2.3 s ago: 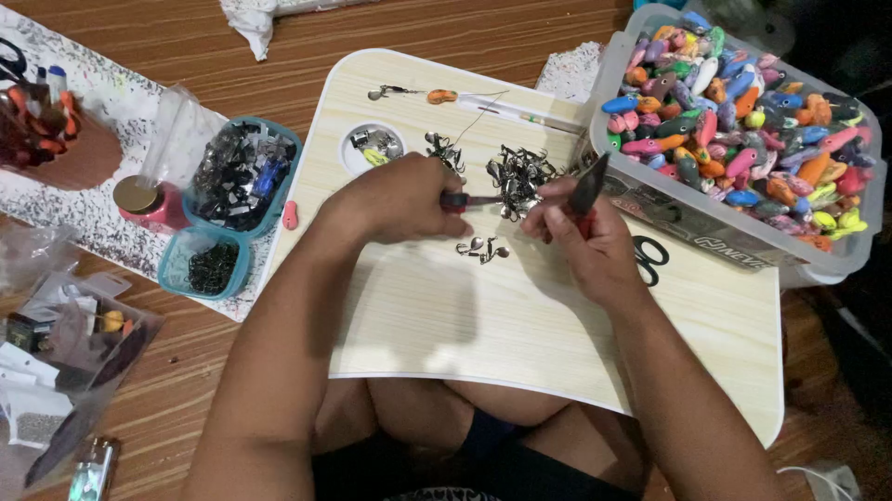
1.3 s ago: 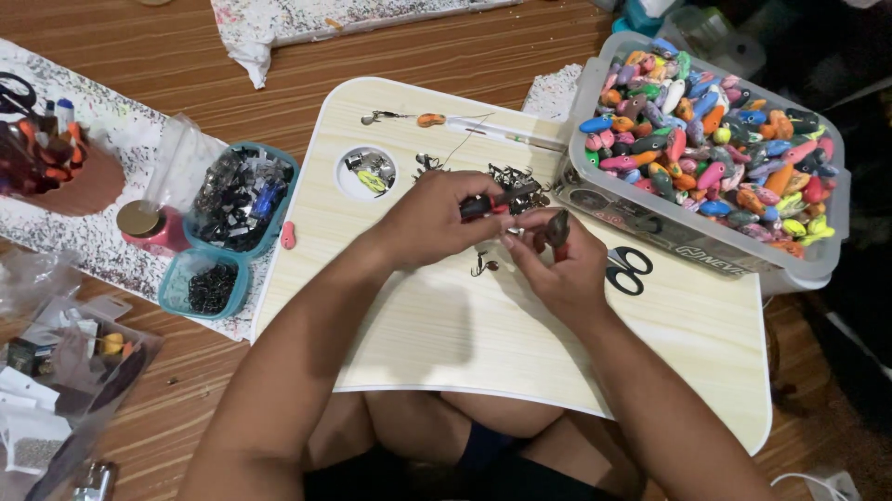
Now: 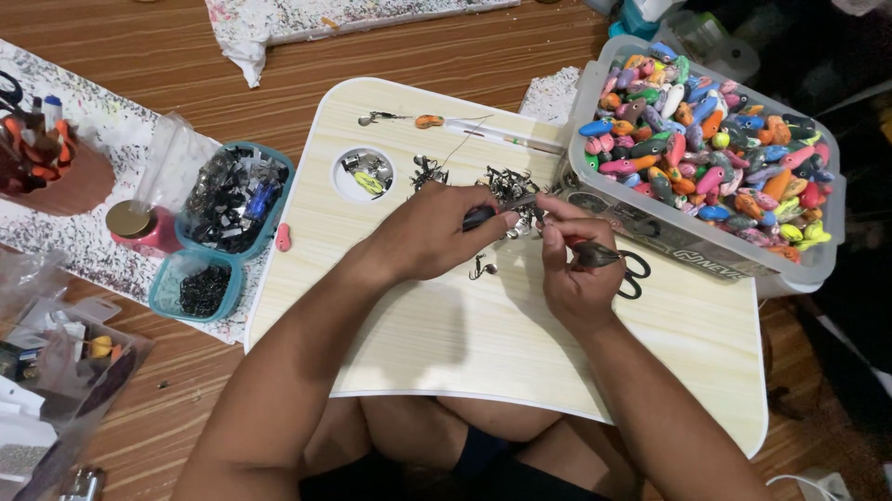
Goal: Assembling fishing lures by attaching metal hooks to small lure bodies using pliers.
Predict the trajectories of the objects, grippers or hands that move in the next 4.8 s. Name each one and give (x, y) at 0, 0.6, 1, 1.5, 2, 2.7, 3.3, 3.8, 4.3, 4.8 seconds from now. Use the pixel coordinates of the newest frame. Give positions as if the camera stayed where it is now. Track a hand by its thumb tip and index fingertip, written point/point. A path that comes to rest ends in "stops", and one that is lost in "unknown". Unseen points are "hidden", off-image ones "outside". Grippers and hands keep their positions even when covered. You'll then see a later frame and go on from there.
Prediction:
small pliers with red and black handles: (491, 212) (492, 213) (492, 213) (492, 213) (432, 174) (428, 175) (435, 174) (442, 175) (442, 174) (415, 159)
long-nose pliers with red handles: (585, 256) (585, 257) (586, 258) (587, 252) (534, 221) (487, 245) (492, 234) (497, 238) (500, 241) (486, 247)
metal hook with spinner blade: (537, 213) (536, 214) (536, 215) (533, 215) (473, 182) (470, 180) (474, 178) (482, 176) (483, 175) (459, 168)
left hand: (505, 221)/(493, 227) (506, 222)/(489, 226) (505, 225)/(488, 235) (505, 221)/(488, 229) (455, 176)/(427, 186) (456, 175)/(427, 191) (463, 173)/(437, 189) (471, 168)/(443, 190) (470, 166)/(446, 192) (441, 157)/(412, 170)
right hand: (549, 225)/(554, 225) (546, 227)/(551, 229) (549, 226)/(554, 226) (544, 225)/(548, 222) (520, 236)/(513, 191) (481, 259)/(493, 185) (496, 243)/(500, 184) (502, 238)/(504, 181) (506, 235)/(509, 177) (491, 256)/(488, 186)

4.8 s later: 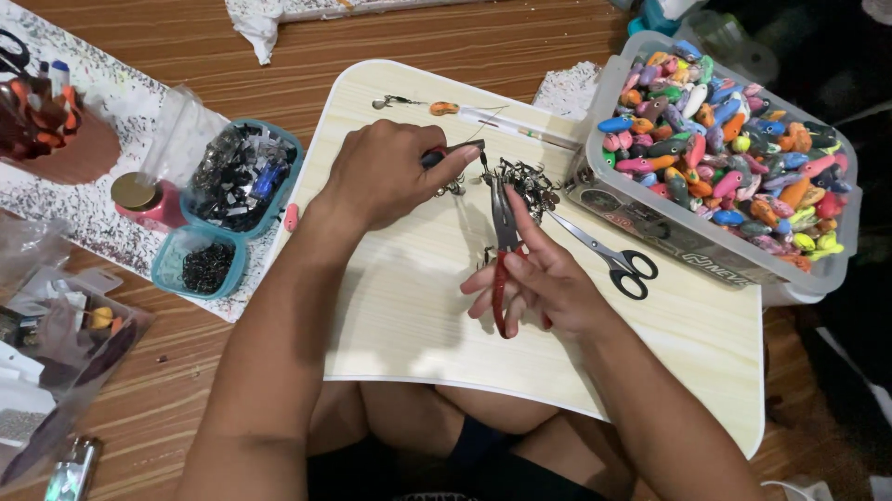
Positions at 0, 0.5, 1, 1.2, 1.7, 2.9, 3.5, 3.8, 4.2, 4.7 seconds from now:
small pliers with red and black handles: (442, 154) (449, 167) (451, 167) (454, 171) (458, 173) (469, 204) (487, 219) (501, 195) (515, 205) (488, 202)
long-nose pliers with red handles: (507, 248) (514, 248) (516, 247) (519, 247) (522, 243) (559, 224) (586, 220) (585, 222) (577, 239) (592, 244)
metal hook with spinner blade: (486, 257) (486, 257) (486, 257) (486, 257) (486, 257) (486, 257) (508, 243) (518, 237) (534, 226) (557, 214)
left hand: (469, 154)/(437, 166) (474, 169)/(443, 179) (476, 166)/(444, 182) (481, 173)/(450, 186) (484, 174)/(451, 186) (478, 229)/(466, 225) (485, 234)/(475, 233) (517, 217)/(511, 210) (536, 224)/(536, 207) (510, 211)/(502, 207)
right hand: (513, 257)/(512, 187) (518, 254)/(513, 188) (516, 261)/(514, 189) (504, 271)/(513, 189) (511, 273)/(511, 183) (543, 239)/(565, 167) (557, 238)/(575, 179) (552, 228)/(558, 200) (531, 231)/(545, 225) (566, 220)/(565, 223)

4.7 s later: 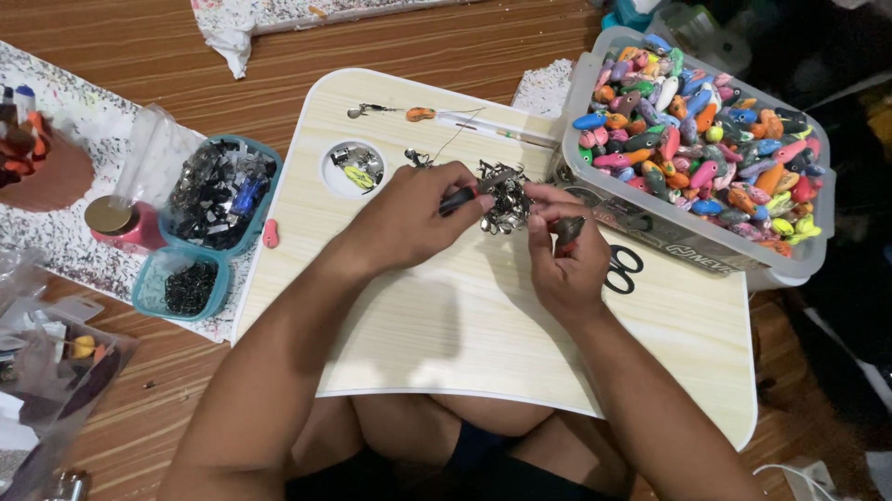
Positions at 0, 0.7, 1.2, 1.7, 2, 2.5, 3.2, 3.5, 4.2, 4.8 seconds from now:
small pliers with red and black handles: (459, 199) (467, 210) (426, 171) (414, 175) (420, 176) (427, 174) (424, 173) (402, 163) (403, 171) (411, 176)
long-nose pliers with red handles: (564, 234) (559, 234) (526, 210) (480, 245) (483, 242) (493, 238) (487, 244) stops
metal hook with spinner blade: (528, 206) (516, 206) (469, 172) (459, 175) (465, 178) (470, 177) (467, 175) (451, 171) (452, 178) (457, 181)
left hand: (481, 206)/(474, 203) (484, 220)/(469, 222) (448, 180)/(415, 184) (438, 173)/(406, 187) (444, 177)/(412, 190) (455, 173)/(422, 181) (449, 173)/(415, 181) (430, 163)/(396, 179) (428, 172)/(399, 183) (435, 176)/(404, 183)
right hand: (537, 212)/(537, 215) (525, 214)/(531, 219) (514, 222)/(508, 177) (479, 263)/(479, 187) (484, 252)/(484, 185) (498, 242)/(498, 181) (484, 256)/(489, 185) (489, 250)/(487, 180) (498, 252)/(479, 193) (490, 252)/(476, 192)

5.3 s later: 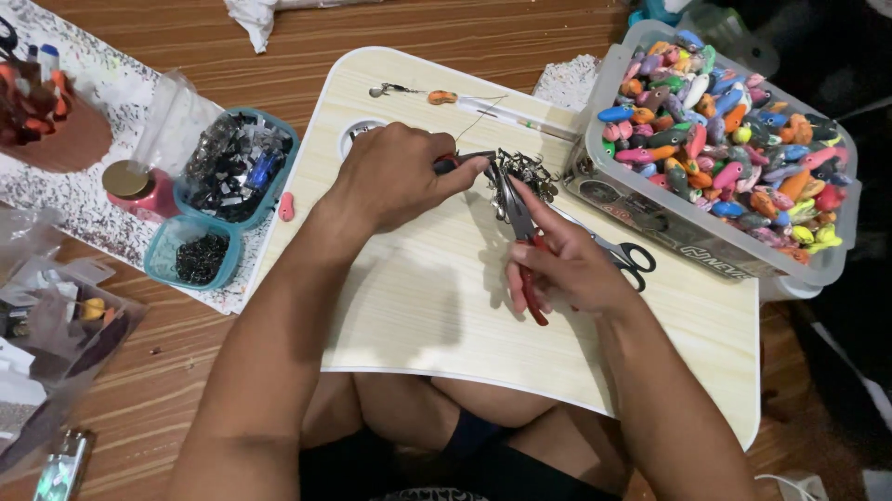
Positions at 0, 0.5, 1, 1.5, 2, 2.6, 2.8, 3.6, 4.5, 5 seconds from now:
small pliers with red and black handles: (452, 164) (459, 174) (495, 199) (491, 250) (478, 254) stops
long-nose pliers with red handles: (525, 238) (570, 208) (615, 210) (618, 207) (606, 209) (594, 213) (586, 225) (585, 244) (578, 247) (569, 252)
metal hook with spinner blade: hidden hidden hidden hidden (544, 222) (499, 204) (506, 203) stops
left hand: (477, 168)/(443, 173) (485, 174)/(451, 180) (508, 215)/(489, 198) (504, 278)/(492, 229) (530, 220)/(535, 214) (522, 204)/(543, 181) (526, 211)/(544, 181) (532, 223)/(552, 199) (524, 224)/(550, 199) (526, 223)/(553, 207)
right hand: (520, 253)/(511, 180) (547, 219)/(543, 196) (577, 206)/(571, 210) (584, 203)/(576, 214) (565, 215)/(559, 218) (581, 228)/(578, 188) (582, 242)/(576, 198) (583, 261)/(570, 226) (574, 260)/(562, 231) (561, 258)/(554, 239)

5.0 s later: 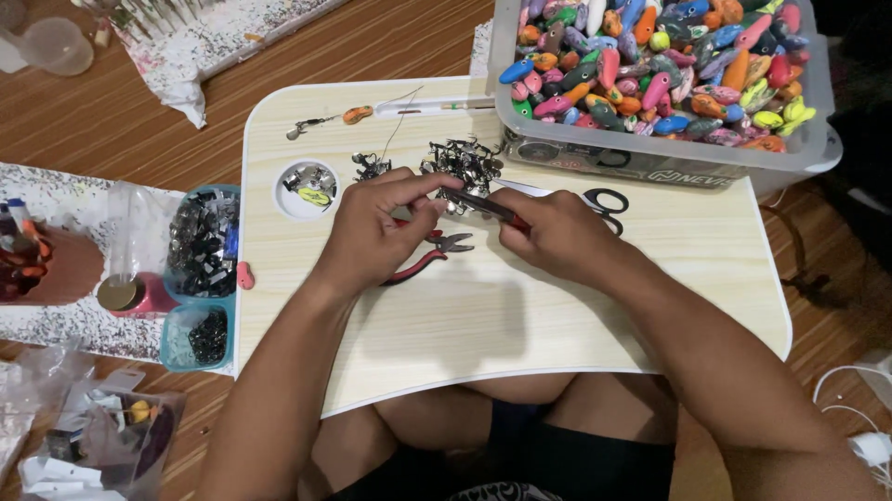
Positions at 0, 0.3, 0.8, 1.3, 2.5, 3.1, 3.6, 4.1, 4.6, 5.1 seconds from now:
long-nose pliers with red handles: (510, 218) (507, 218) (516, 192) (507, 198) (513, 181) (527, 191) (521, 187) (502, 209) (503, 209) (518, 205)
metal hook with spinner blade: (424, 203) (418, 203) (432, 204) (454, 191) (400, 164) (467, 197) (435, 201) (424, 207) (420, 207) (430, 202)
left hand: (440, 212)/(458, 187) (436, 208)/(454, 185) (448, 213)/(447, 188) (448, 189)/(458, 174) (395, 162)/(381, 123) (448, 195)/(451, 172) (444, 207)/(460, 161) (449, 210)/(452, 171) (443, 209)/(444, 172) (437, 203)/(449, 171)
right hand: (504, 228)/(491, 211) (506, 240)/(504, 229) (492, 210)/(485, 186) (477, 208)/(477, 200) (486, 196)/(481, 183) (485, 201)/(483, 192) (501, 208)/(492, 189) (493, 228)/(475, 223) (498, 229)/(482, 227) (513, 222)/(493, 209)

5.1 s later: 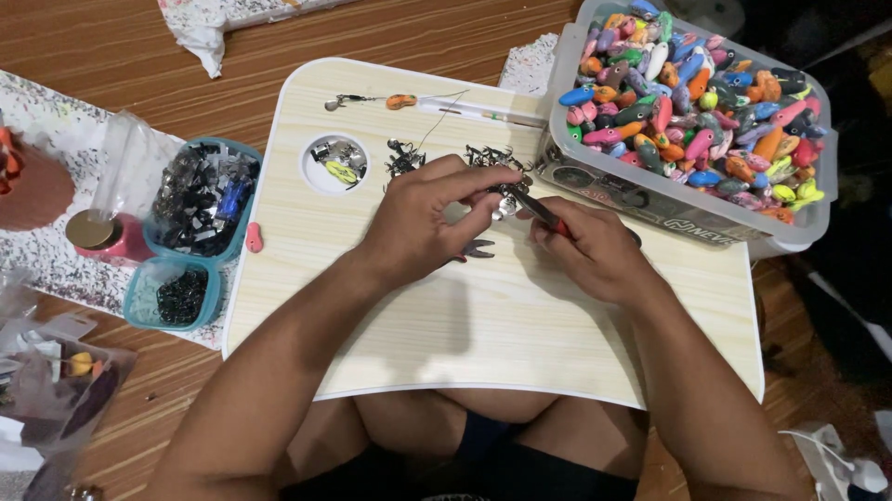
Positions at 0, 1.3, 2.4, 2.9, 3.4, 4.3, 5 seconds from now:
long-nose pliers with red handles: (553, 223) (547, 224) (547, 214) (537, 221) (578, 212) (568, 218) (568, 227)
metal hook with spinner blade: (477, 202) (471, 197) (473, 166) (464, 158) (521, 210) (480, 202) (482, 209)
left hand: (494, 204)/(516, 175) (480, 201)/(505, 178) (474, 165)/(467, 126) (463, 157)/(455, 122) (508, 212)/(513, 195) (500, 211)/(513, 179) (500, 217)/(524, 187)
right hand: (546, 238)/(528, 221) (537, 239)/(536, 226) (528, 227)/(519, 212) (524, 232)/(511, 209) (540, 209)/(534, 217) (569, 237)/(557, 203) (561, 237)/(545, 211)

